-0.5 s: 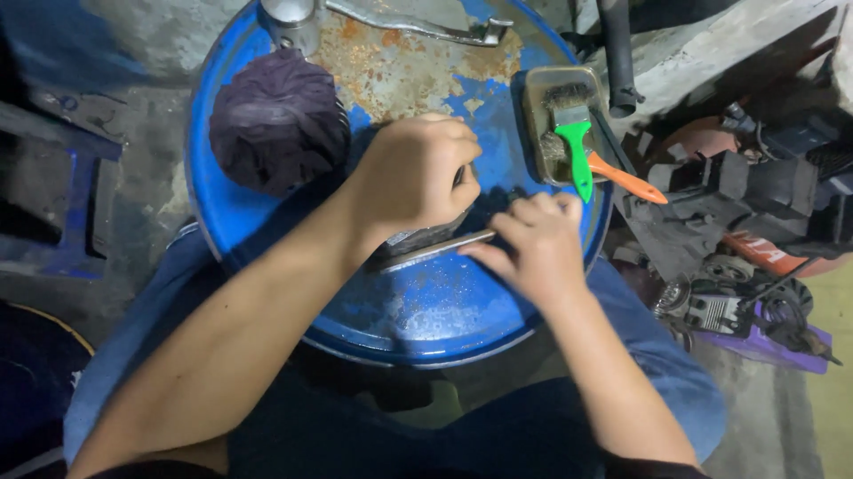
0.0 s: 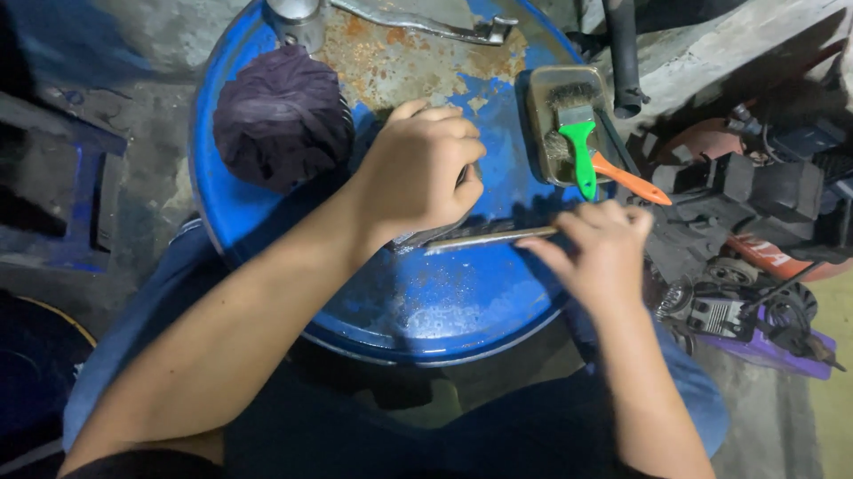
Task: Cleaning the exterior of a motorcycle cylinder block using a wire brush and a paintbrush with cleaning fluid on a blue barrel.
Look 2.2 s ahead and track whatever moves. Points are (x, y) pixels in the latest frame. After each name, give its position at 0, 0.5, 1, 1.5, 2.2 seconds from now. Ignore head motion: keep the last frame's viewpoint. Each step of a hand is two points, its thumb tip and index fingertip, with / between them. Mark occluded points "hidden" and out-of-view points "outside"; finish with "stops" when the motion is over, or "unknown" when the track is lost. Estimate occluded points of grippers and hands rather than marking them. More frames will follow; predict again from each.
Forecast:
thin-handled wire brush: (504, 236) (464, 243) (497, 230) (465, 234) (476, 223)
right hand: (519, 247)/(557, 236) (465, 254)/(503, 241) (512, 235)/(548, 220) (472, 241)/(505, 223) (486, 228)/(515, 204)

